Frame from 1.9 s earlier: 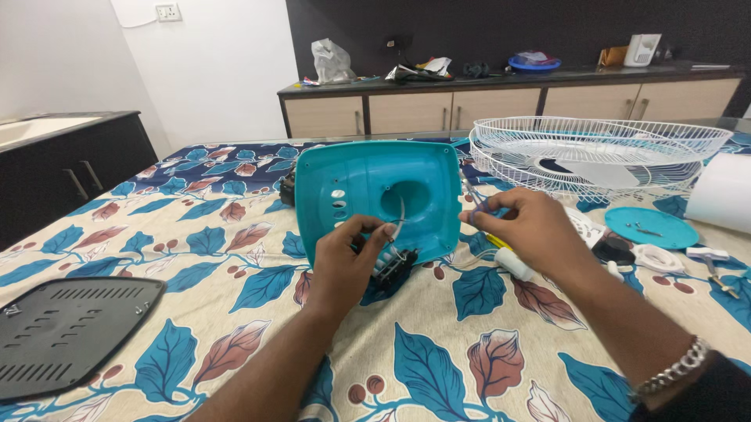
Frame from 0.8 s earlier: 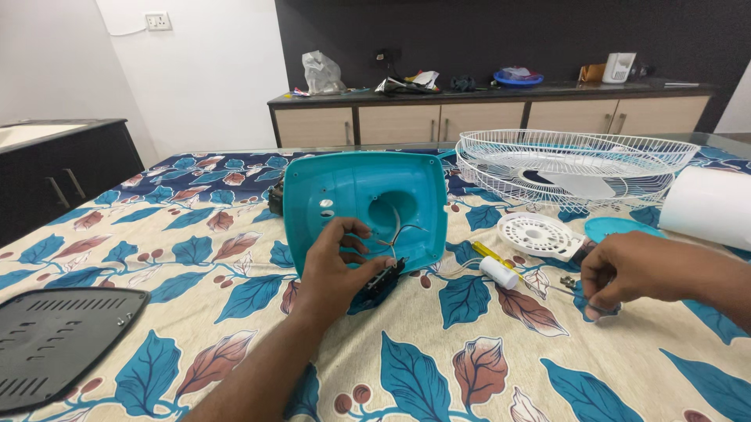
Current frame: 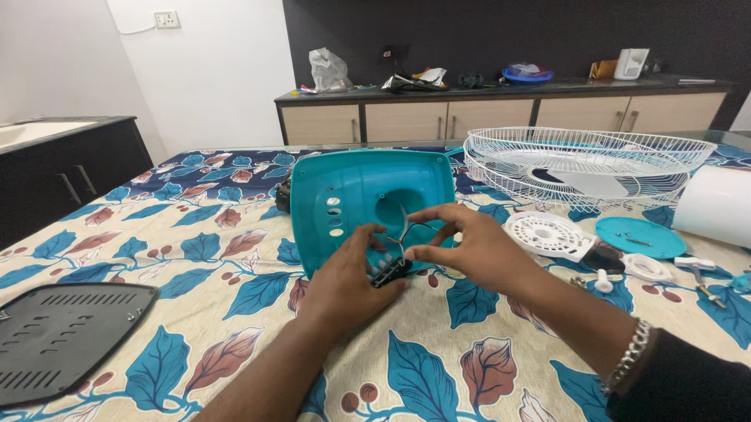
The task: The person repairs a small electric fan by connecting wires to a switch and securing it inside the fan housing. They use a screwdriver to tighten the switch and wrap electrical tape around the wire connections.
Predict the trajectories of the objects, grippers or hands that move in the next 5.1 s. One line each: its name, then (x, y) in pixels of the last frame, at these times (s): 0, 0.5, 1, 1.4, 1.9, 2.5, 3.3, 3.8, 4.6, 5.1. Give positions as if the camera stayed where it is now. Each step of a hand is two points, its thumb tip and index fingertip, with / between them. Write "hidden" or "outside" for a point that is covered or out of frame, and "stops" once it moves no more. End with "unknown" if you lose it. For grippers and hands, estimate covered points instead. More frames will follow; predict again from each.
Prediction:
black push-button fan switch: (388, 268) (377, 251) (364, 232) (367, 230) (367, 233) (369, 229) (376, 233) stops
thin grey fan wire: (404, 227) (406, 217) (389, 244) (403, 219) stops
left hand: (403, 289)/(378, 231) (388, 264)/(358, 209) (366, 231)/(331, 202) (368, 230)/(335, 205) (368, 235)/(341, 208) (374, 236)/(342, 209) (379, 241)/(346, 207) (371, 232)/(335, 210) (370, 232)/(334, 210) (375, 238)/(337, 209)
right hand: (410, 261)/(414, 222) (402, 251)/(401, 237) (395, 237)/(394, 233) (393, 251)/(395, 239) (395, 246)/(393, 231) (392, 245)/(395, 237) (394, 243)/(395, 235) (394, 248)/(395, 239) (403, 242)/(410, 222) (400, 237)/(420, 221)

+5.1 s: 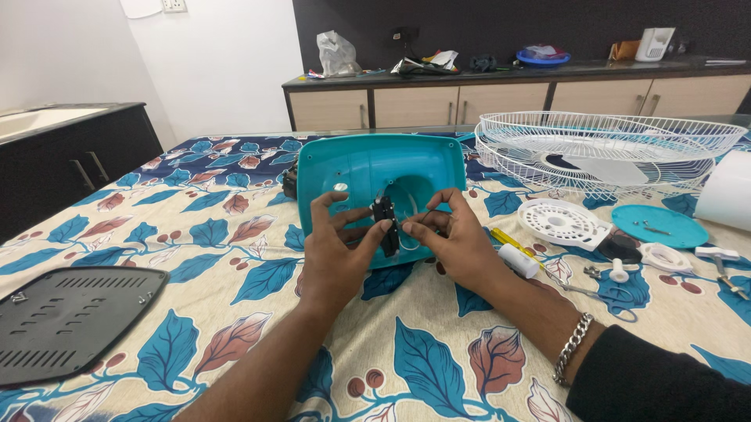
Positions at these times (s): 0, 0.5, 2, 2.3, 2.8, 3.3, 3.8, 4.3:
right hand: (409, 226)/(429, 209) (409, 225)/(428, 210) (406, 222)/(437, 208) (406, 223)/(436, 211) (405, 222)/(435, 210) (409, 221)/(439, 212) (409, 226)/(441, 216) (406, 223)/(440, 221)

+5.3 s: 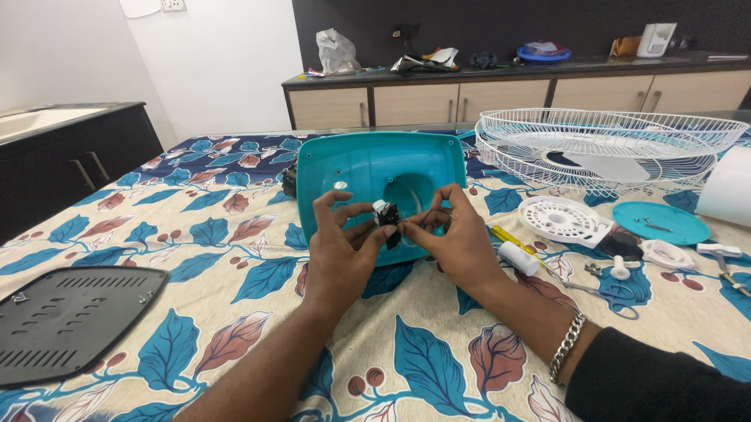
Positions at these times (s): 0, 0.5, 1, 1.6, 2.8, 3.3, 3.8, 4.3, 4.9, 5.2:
black push-button fan switch: (387, 222) (387, 220) (390, 222) (390, 222) (392, 225) (390, 225) (391, 225) (390, 223) (385, 227) (375, 234)
left hand: (386, 228)/(348, 196) (388, 229)/(350, 196) (388, 229)/(353, 194) (386, 229)/(349, 188) (387, 227)/(375, 207) (389, 232)/(380, 203) (386, 232)/(382, 201) (386, 225)/(378, 202) (390, 234)/(379, 199) (385, 242)/(364, 216)
right hand: (404, 227)/(432, 210) (404, 225)/(433, 209) (399, 230)/(414, 195) (406, 227)/(417, 213) (407, 224)/(432, 215) (407, 225)/(433, 215) (407, 221)/(424, 207) (407, 222)/(412, 215) (414, 216)/(406, 206) (406, 227)/(406, 221)

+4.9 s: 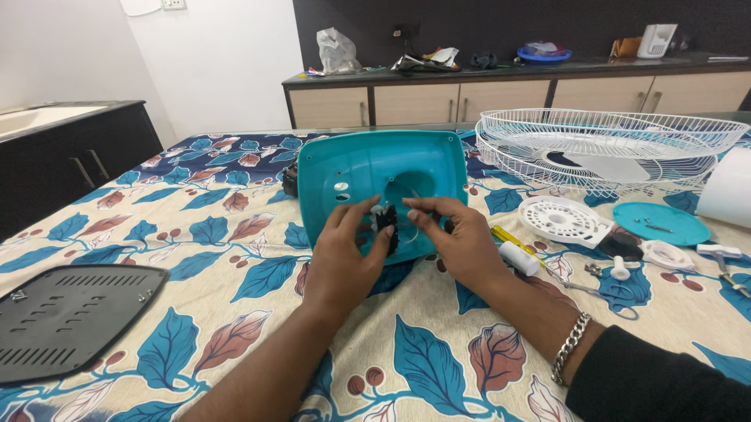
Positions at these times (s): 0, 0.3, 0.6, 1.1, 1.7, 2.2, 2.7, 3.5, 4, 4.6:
black push-button fan switch: (385, 226) (375, 234) (383, 253) (385, 264) stops
left hand: (389, 233)/(379, 198) (385, 242)/(364, 215) (388, 260)/(374, 234) (392, 234)/(389, 234) (379, 233)/(385, 224) (385, 222)/(388, 252) (387, 237)/(379, 234) (383, 238)/(382, 233) (389, 224)/(386, 248) (385, 211)/(382, 242)
right hand: (413, 216)/(406, 205) (406, 227)/(406, 221) (403, 233)/(401, 225) (400, 239)/(398, 228) stops

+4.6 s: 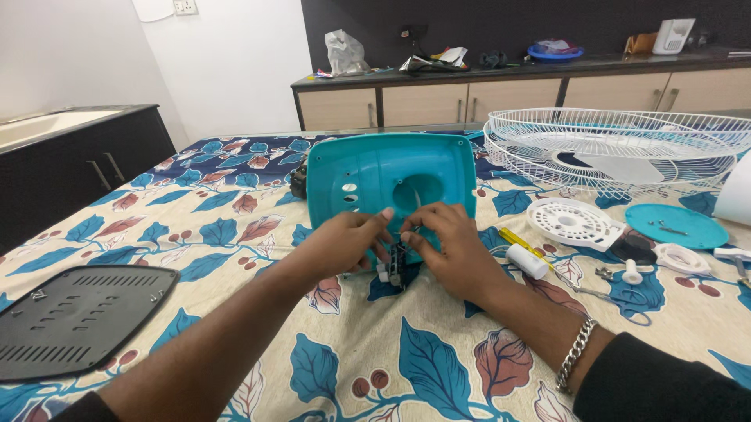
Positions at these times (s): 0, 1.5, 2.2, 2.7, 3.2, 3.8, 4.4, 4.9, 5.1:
left hand: (392, 213)/(389, 244) (393, 239)/(392, 230) (394, 238)/(385, 245) (391, 214)/(395, 259) (389, 232)/(381, 232) (387, 234)/(383, 237) (407, 274)/(372, 236) (404, 288)/(382, 248) (386, 270)/(371, 240)

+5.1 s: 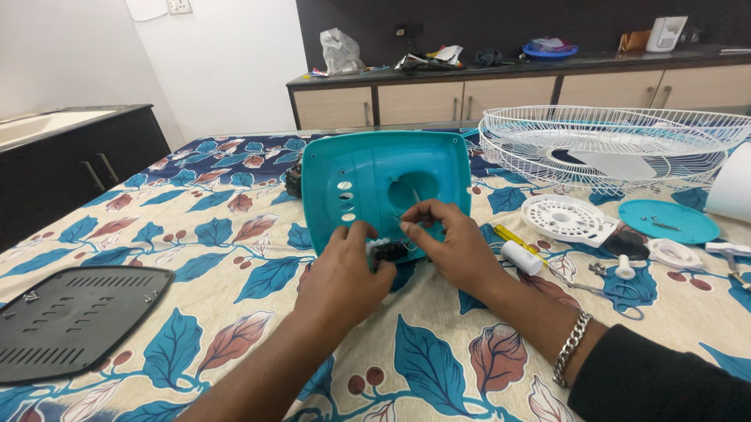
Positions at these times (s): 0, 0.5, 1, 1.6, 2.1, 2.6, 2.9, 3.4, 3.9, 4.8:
black push-button fan switch: (387, 250) (382, 238) (382, 227) (383, 217) (385, 221) stops
left hand: (382, 268)/(367, 238) (371, 215)/(374, 211) (397, 230)/(375, 203) (391, 222)/(372, 193) (395, 231)/(375, 204) (397, 234)/(377, 207) (397, 234)/(377, 209) (396, 237)/(378, 210) (399, 240)/(381, 212) (394, 242)/(379, 223)
right hand: (407, 230)/(408, 220) (406, 227)/(403, 219) (410, 224)/(405, 216) (410, 223)/(415, 208) (410, 225)/(425, 208) (410, 225)/(422, 214) (410, 228)/(421, 221) (411, 227)/(421, 221) (409, 228)/(420, 220) (405, 236)/(406, 218)

